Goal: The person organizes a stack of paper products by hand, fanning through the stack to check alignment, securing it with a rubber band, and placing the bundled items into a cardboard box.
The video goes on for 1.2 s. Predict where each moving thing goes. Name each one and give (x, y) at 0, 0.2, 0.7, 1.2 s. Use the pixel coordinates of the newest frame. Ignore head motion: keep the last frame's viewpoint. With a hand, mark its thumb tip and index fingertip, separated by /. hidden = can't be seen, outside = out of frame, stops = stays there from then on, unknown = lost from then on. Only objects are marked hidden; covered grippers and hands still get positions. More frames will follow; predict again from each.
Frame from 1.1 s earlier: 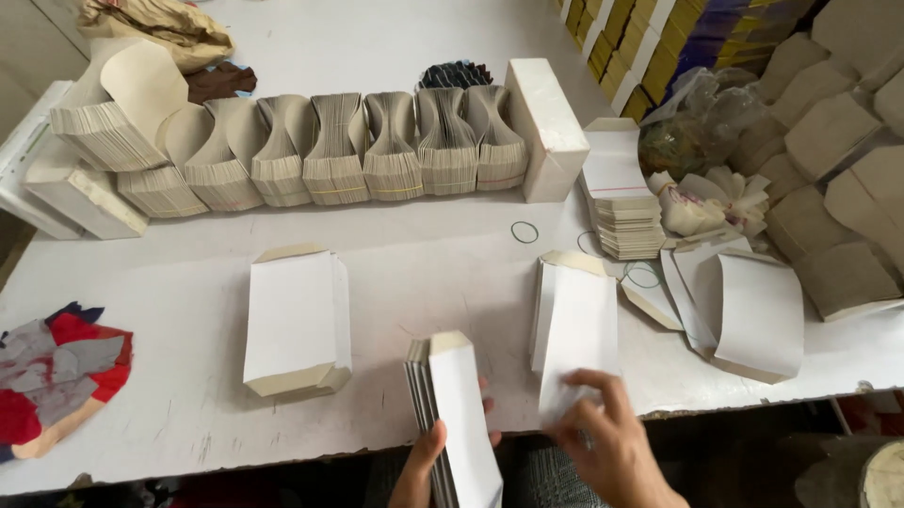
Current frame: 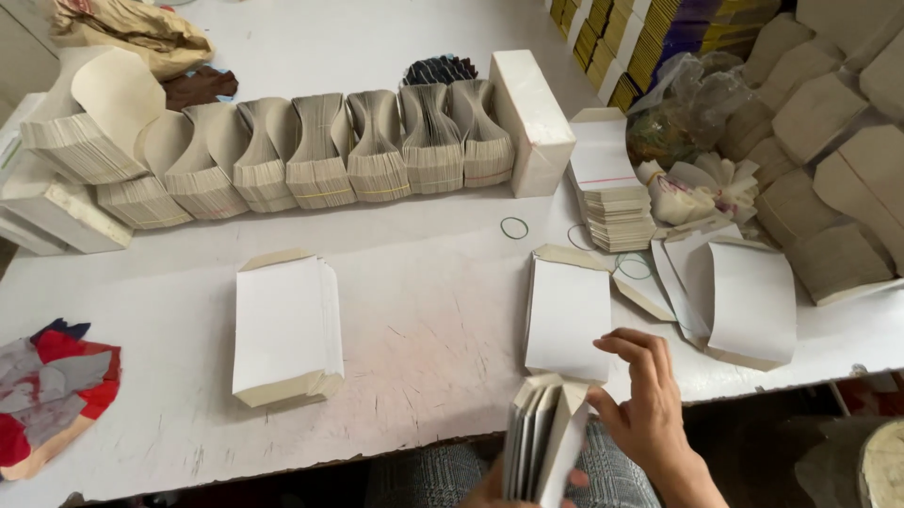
stack of white envelopes: (464, 422) (467, 422) (537, 450) (443, 413)
white envelope: (495, 410) (481, 422) hidden hidden
white envelope: (569, 316) (566, 321) (557, 453) (457, 413)
white envelope: hidden hidden (566, 325) (502, 364)
right hand: (567, 395)/(591, 345) (561, 406)/(564, 367) (551, 417)/(585, 365) (520, 461)/(547, 464)

